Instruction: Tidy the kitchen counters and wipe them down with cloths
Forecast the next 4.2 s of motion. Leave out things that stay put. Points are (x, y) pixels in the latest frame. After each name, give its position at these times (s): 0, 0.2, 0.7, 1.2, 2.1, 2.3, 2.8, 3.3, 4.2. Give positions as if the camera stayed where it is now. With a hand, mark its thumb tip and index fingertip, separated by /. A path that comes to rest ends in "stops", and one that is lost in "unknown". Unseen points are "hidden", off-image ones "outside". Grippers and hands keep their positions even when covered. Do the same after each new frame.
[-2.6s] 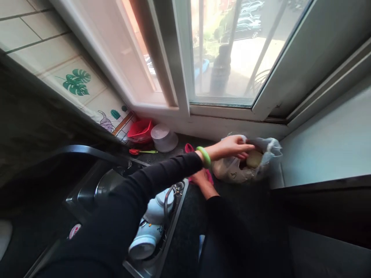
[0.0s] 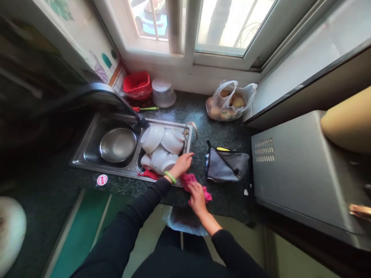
pink cloth: (194, 185) (189, 220) (201, 211) (184, 219) (191, 185) (191, 185) (191, 185) (191, 185) (204, 154)
gray and yellow cloth bundle: (227, 164) (227, 164) (227, 164) (227, 164) (221, 156) (213, 159) (211, 154) (236, 138) (244, 108)
left hand: (190, 158)/(194, 155) (186, 172)/(191, 169) (184, 193)/(187, 193) (181, 197)/(187, 194) (212, 156)/(210, 155) (212, 156)/(210, 153) (210, 143)/(212, 152) (235, 135)/(233, 133) (235, 112)/(235, 112)
right hand: (193, 195)/(185, 186) (198, 223)/(185, 220) (198, 214)/(187, 212) (190, 221)/(181, 215) (219, 161)/(217, 160) (223, 163)/(226, 163) (201, 170)/(200, 162) (211, 166)/(216, 158) (203, 143)/(209, 137)

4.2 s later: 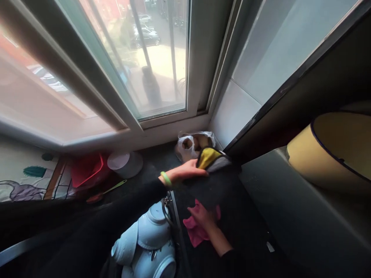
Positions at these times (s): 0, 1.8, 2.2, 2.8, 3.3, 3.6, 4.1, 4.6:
pink cloth: (200, 224) (200, 216) stops
translucent plastic tub: (125, 163) (136, 165) (132, 165) (146, 163) (256, 264) outside outside outside
left hand: (207, 174)/(207, 169) (120, 171)/(119, 171) unknown
right hand: (193, 204)/(196, 192) (150, 165)/(147, 159) (142, 164)/(141, 159) (160, 180)/(163, 176) outside outside outside outside

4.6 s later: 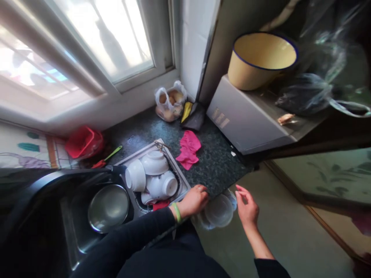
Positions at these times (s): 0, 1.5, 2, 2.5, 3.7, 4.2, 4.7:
square red basket: (81, 142) (81, 142) (67, 142) hidden (72, 163) (80, 150) (68, 147)
round red basin: (94, 148) hidden hidden (85, 152) (89, 143) (103, 154) (91, 158)
left hand: (205, 200)/(208, 198) (85, 149)/(85, 148) (70, 134)/(76, 136) unknown
right hand: (235, 192)/(234, 192) (102, 140)/(106, 141) unknown

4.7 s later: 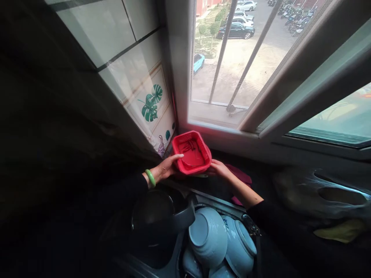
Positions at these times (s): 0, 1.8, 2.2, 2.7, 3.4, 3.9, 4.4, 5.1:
square red basket: (191, 152) (302, 250) stops
round red basin: (194, 173) (280, 239) stops
green-handled red brush: hidden (196, 176) (193, 177) (173, 175) (160, 169) (135, 188) (143, 188) (150, 189)
checkered wooden trivet: hidden (188, 157) (188, 157) (185, 158) (195, 164) (201, 170) (201, 177) (198, 176)
left hand: (185, 157)/(188, 158) (185, 176)/(186, 174) (182, 181)/(185, 178) (161, 178)/(167, 176) (154, 178)/(158, 171) (136, 196)/(137, 192) (138, 198)/(141, 192) (143, 196)/(147, 191)
right hand: (205, 162)/(204, 164) (327, 242)/(321, 228) (204, 171)/(205, 163) (195, 157)/(198, 151) (208, 168)/(205, 169) (214, 176)/(218, 174) (214, 185)/(220, 181) (211, 185)/(215, 181)

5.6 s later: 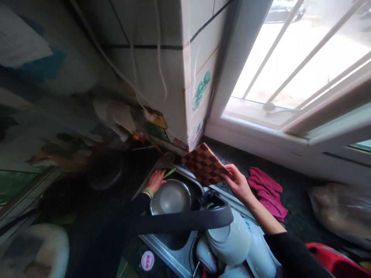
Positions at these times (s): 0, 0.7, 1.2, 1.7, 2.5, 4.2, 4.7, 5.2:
pink cloth: (267, 192) (267, 192) (255, 186) (217, 154) (238, 165) hidden (212, 152) (273, 176)
green-handled red brush: (168, 174) (163, 179) stops
checkered wooden trivet: (205, 164) (192, 170) (200, 168) (207, 162) (193, 161) (162, 181) (168, 176) (170, 175)
left hand: (166, 181)/(166, 172) (182, 171)/(183, 167) (191, 165)/(195, 162) (202, 158)/(211, 158) (183, 158)/(193, 157) (147, 180)/(156, 172) (154, 176)/(163, 167) (157, 175)/(164, 165)
right hand: (221, 174)/(222, 172) (213, 175)/(215, 167) (253, 180)/(251, 173) (215, 158)/(214, 153) (239, 166)/(237, 161) unknown

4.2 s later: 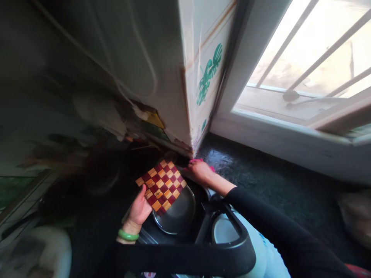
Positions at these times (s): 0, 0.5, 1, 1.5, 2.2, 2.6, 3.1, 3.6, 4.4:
pink cloth: hidden (219, 151) (292, 180) (206, 145) (213, 168) (230, 171) (235, 186) (249, 170) (285, 130)
checkered wooden trivet: (162, 186) (168, 181) (171, 179) (168, 180) (182, 177) (209, 166) (216, 153) (221, 153) (220, 153)
left hand: (145, 185)/(156, 175) (153, 180)/(162, 170) (156, 180)/(164, 167) (150, 180)/(159, 169) (167, 175)/(172, 165) (197, 160)/(206, 156) (210, 144)/(220, 143) (219, 144)/(225, 142) (215, 145)/(220, 141)

